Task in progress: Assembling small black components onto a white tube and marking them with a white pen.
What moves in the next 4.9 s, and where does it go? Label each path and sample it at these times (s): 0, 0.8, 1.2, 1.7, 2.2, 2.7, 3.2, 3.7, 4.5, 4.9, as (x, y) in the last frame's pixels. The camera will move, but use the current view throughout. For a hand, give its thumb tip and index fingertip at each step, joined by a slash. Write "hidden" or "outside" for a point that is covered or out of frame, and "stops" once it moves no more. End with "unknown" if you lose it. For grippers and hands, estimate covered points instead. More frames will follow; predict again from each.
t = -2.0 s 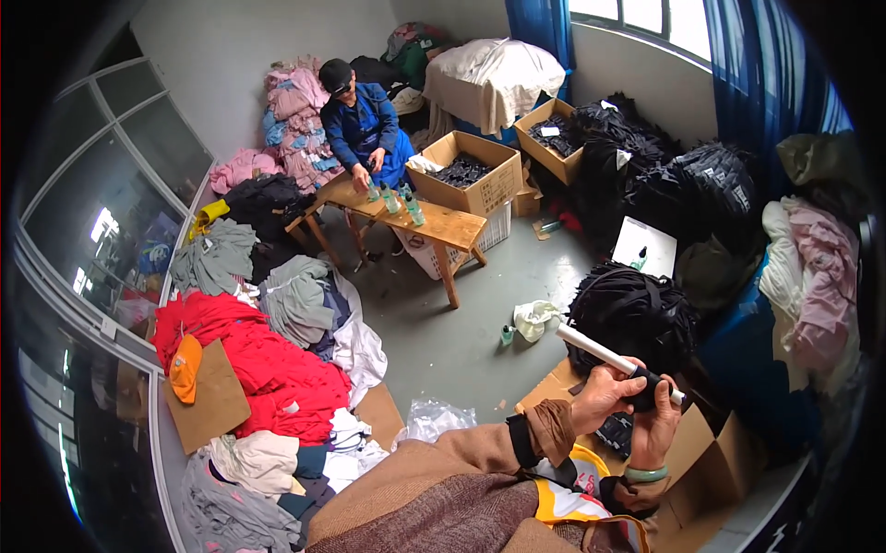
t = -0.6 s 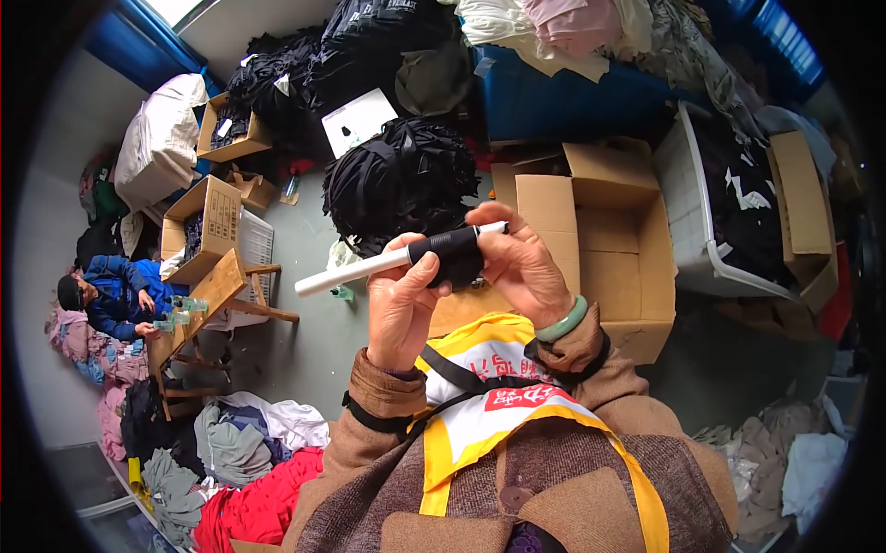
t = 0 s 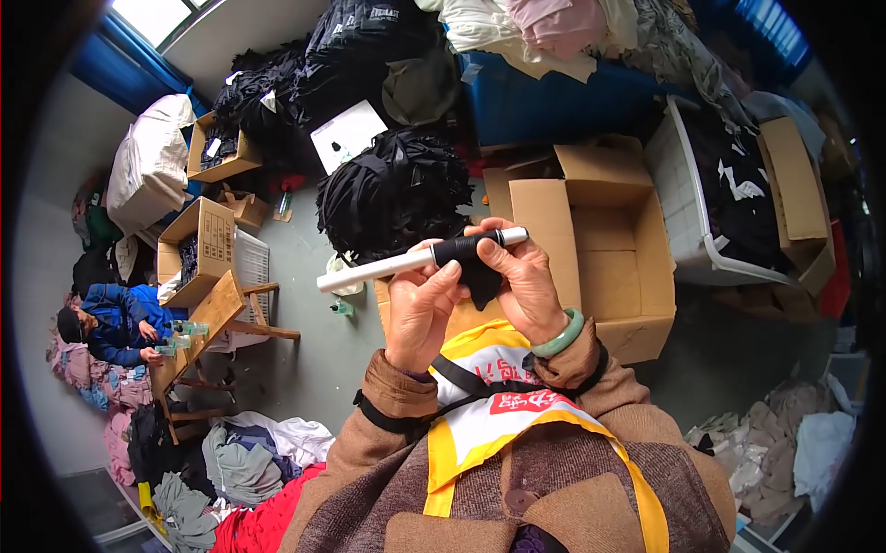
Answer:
white tube: (422, 259) (430, 265) (409, 273) (414, 270) (415, 271) (417, 274) (416, 274) (436, 277) (441, 297) (443, 348)
black fabric strap: (471, 257) (484, 265) (454, 267) (460, 268) (460, 271) (459, 269) (457, 272) (479, 308) (482, 323) (479, 349)
left hand: (452, 262)/(446, 242) (466, 270)/(461, 249) (451, 269)/(441, 245) (450, 270)/(445, 252) (449, 270)/(441, 251) (449, 272)/(440, 253) (436, 278)/(428, 257) (460, 300)/(459, 278) (451, 314)/(444, 300) (455, 350)/(462, 330)
right hand: (490, 243)/(485, 226) (500, 246)/(495, 231) (476, 250)/(473, 233) (480, 250)/(479, 234) (483, 247)/(480, 235) (476, 252)/(473, 239) (481, 260)/(476, 249) (479, 289)/(468, 301) (483, 329)/(473, 327) (488, 361)/(488, 342)

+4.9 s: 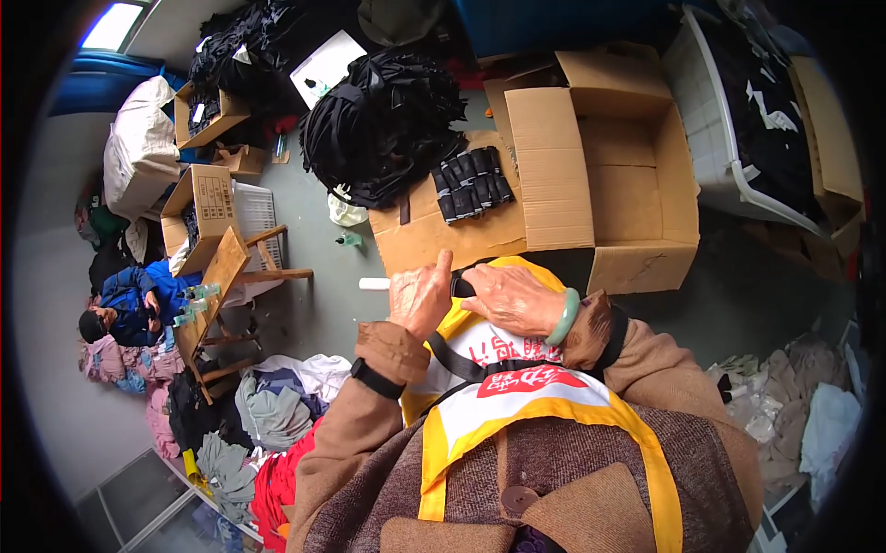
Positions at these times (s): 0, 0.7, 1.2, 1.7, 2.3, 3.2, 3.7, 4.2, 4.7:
white tube: (426, 285) (418, 275) (406, 261) (437, 272) (355, 272) (412, 237) (448, 215) (455, 215) (382, 128)
black fabric strap: (465, 285) (451, 290) (444, 279) (485, 287) (539, 262) (436, 231) (461, 220) stops
left hand: (443, 285)/(448, 262) (443, 276)/(443, 265) (431, 261)/(434, 251) (460, 265)/(462, 257) (356, 271)/(354, 263) (437, 230)/(433, 236) (462, 219)/(456, 218) (464, 218)/(454, 216) (388, 124)/(384, 126)
right hand: (476, 298)/(476, 276) (462, 304)/(476, 295) (453, 294)/(468, 286) (489, 297)/(502, 284) (536, 273)/(537, 274) (454, 253)/(460, 252) (517, 290)/(520, 291) (513, 291)/(516, 291) (502, 278)/(505, 278)

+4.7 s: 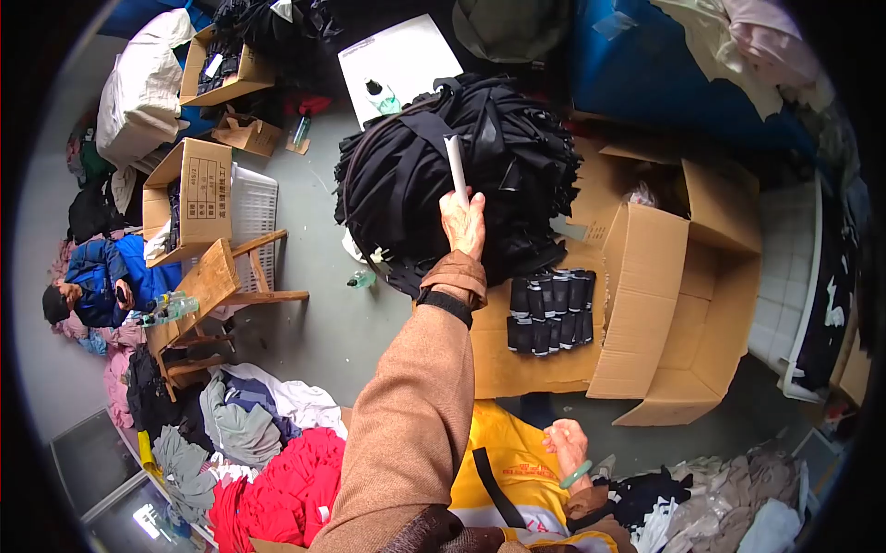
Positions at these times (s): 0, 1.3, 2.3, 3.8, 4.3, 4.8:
white tube: (461, 194) (562, 477) (566, 540) outside (588, 552) (577, 552)
black fabric strap: hidden (591, 496) (607, 541) outside outside outside
left hand: (473, 192)/(464, 189) (585, 499)/(578, 478) (606, 543)/(591, 533) outside/(606, 535) outside/(580, 543) (584, 550)/(569, 542)
right hand: (555, 429)/(556, 426) (604, 499)/(604, 454) (630, 527)/(633, 517) outside/(615, 542) (614, 552)/(622, 538) (600, 552)/(613, 535)

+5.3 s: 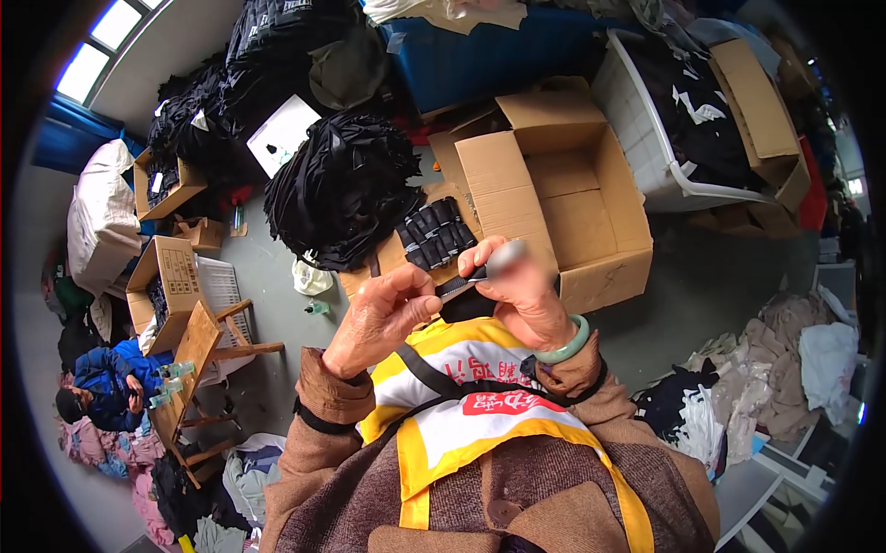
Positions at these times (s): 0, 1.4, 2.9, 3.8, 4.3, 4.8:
white tube: (448, 292) (444, 293) (470, 287) (467, 264) (451, 245) (466, 254)
black fabric strap: (464, 296) (465, 291) (487, 282) (493, 273) (481, 257) (491, 276)
left hand: (437, 303)/(427, 303) (463, 303)/(460, 282) (495, 293)/(501, 264) (458, 291)/(464, 267) (490, 261)/(491, 238) (481, 270)/(491, 256)
right hand: (485, 279)/(484, 262) (475, 292)/(467, 279) (503, 282)/(492, 275) (521, 254)/(520, 273) (521, 238)/(514, 265) (516, 261)/(521, 265)

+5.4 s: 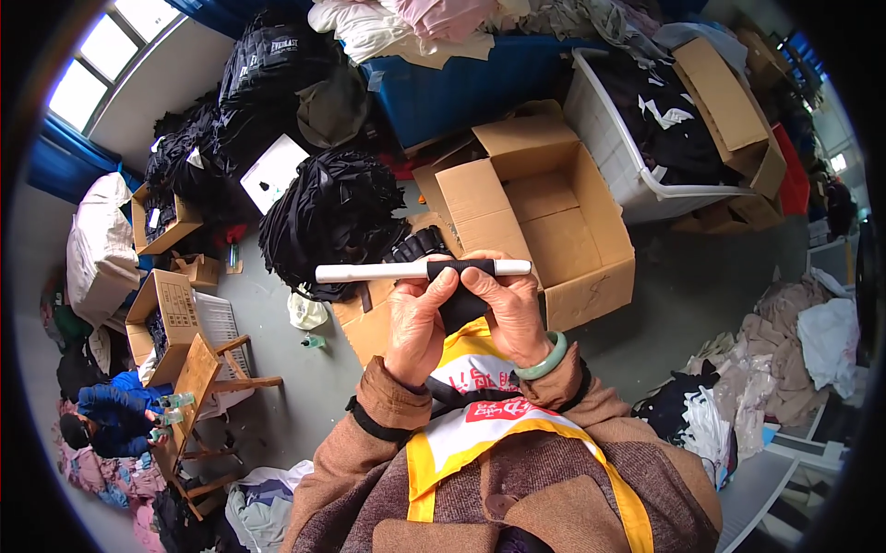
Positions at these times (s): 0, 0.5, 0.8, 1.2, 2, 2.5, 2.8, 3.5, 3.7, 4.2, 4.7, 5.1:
white tube: (424, 271) (423, 270) (423, 271) (409, 264) (365, 267) (363, 253) (374, 250) (390, 256) (394, 258) (414, 259) (425, 277) (421, 274)
black fabric strap: (461, 283) (463, 281) (458, 283) (446, 272) (399, 273) (398, 255) (412, 257) (428, 264) (433, 264) (460, 267) (464, 275) (457, 272)
left hand: (452, 273)/(455, 266) (440, 264)/(444, 259) (434, 266)/(439, 261) (435, 262)/(433, 252) (380, 261)/(383, 253) (383, 247)/(386, 240) (390, 242)/(394, 234) (409, 254)/(410, 241) (422, 253)/(421, 242) (444, 270)/(451, 265) (453, 290)/(452, 277) (449, 284)/(445, 267)
right hand: (468, 278)/(469, 263) (475, 270)/(473, 252) (477, 267)/(475, 249) (475, 248)/(473, 231) (404, 249)/(407, 231) (397, 246)/(401, 229) (412, 234)/(422, 221) (434, 246)/(442, 230) (444, 243)/(449, 228) (472, 252)/(477, 233) (493, 254)/(488, 244) (489, 251)/(485, 238)

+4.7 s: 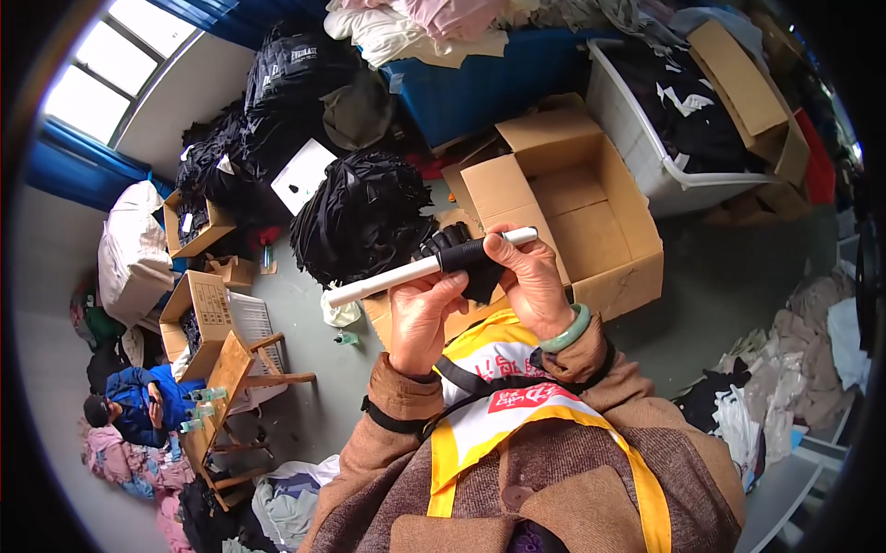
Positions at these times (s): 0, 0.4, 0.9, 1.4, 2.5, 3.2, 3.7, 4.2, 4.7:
left hand: (460, 278)/(460, 265) (454, 271)/(452, 256) (451, 264)/(446, 248) (454, 272)/(443, 255) (457, 269)/(451, 255) (453, 269)/(447, 255) (454, 267)/(448, 253) (453, 270)/(447, 258) (456, 273)/(456, 259)
right hand: (497, 240)/(494, 231) (492, 237)/(490, 226) (480, 246)/(477, 229) (481, 247)/(476, 238) (481, 255)/(476, 240) (476, 255)/(470, 241) (473, 258)/(468, 242) (478, 254)/(472, 244) (481, 256)/(476, 238)

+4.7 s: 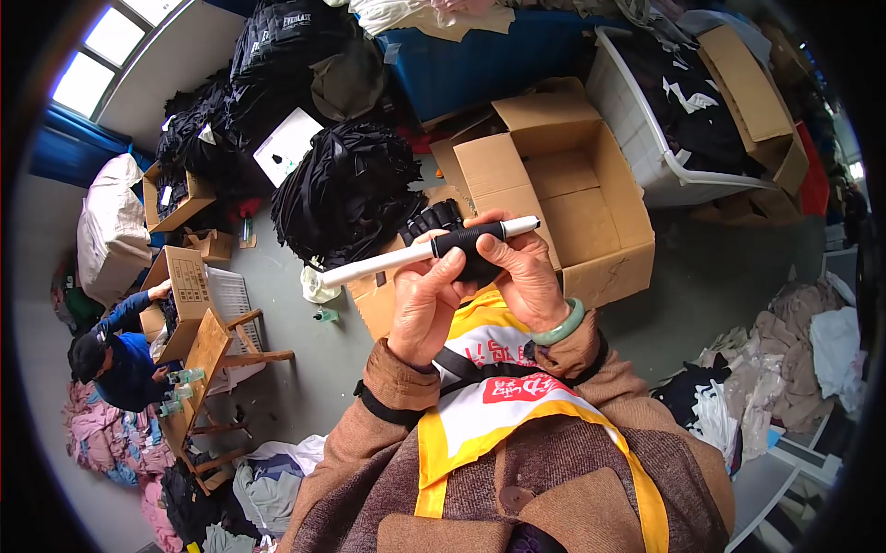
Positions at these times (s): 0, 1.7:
left hand: (460, 255)/(459, 239) (465, 262)/(440, 241)

